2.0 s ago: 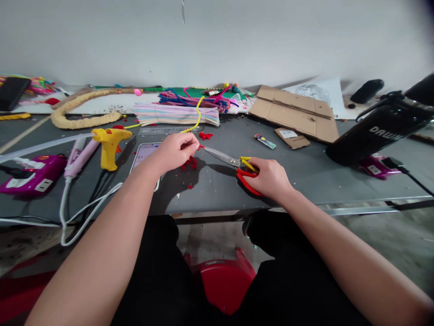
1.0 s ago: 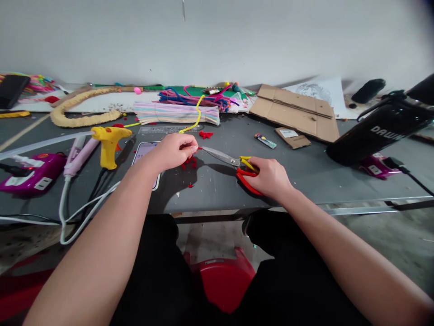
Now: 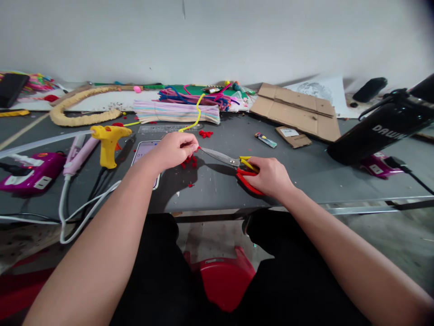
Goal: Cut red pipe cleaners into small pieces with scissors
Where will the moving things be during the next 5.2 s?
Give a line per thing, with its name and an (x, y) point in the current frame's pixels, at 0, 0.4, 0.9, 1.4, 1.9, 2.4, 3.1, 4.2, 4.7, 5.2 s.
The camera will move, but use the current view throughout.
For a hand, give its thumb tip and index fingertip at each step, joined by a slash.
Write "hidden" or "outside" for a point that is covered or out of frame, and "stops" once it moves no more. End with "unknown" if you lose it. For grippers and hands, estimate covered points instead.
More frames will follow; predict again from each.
scissors with red and yellow handles: (236, 163) (236, 163) (236, 162) (237, 161) (237, 161) (238, 162) (239, 161) (251, 137) (236, 139) (241, 151)
short red pipe cleaner: (199, 149) (199, 149) (200, 148) (200, 147) (200, 146) (200, 143) (199, 143) (216, 159) (223, 162) (206, 146)
left hand: (196, 149)/(195, 153) (197, 149)/(195, 152) (198, 147)/(196, 152) (198, 147)/(195, 152) (198, 146)/(195, 152) (199, 144)/(197, 149) (200, 150)/(198, 149) (216, 163)/(214, 163) (224, 166)/(220, 165) (203, 146)/(202, 151)
right hand: (243, 173)/(251, 174) (243, 173)/(251, 175) (244, 173)/(253, 176) (245, 173)/(256, 176) (245, 172)/(255, 176) (243, 173)/(254, 175) (242, 172)/(255, 174) (236, 156)/(246, 160) (224, 161)/(234, 161) (240, 163)/(252, 165)

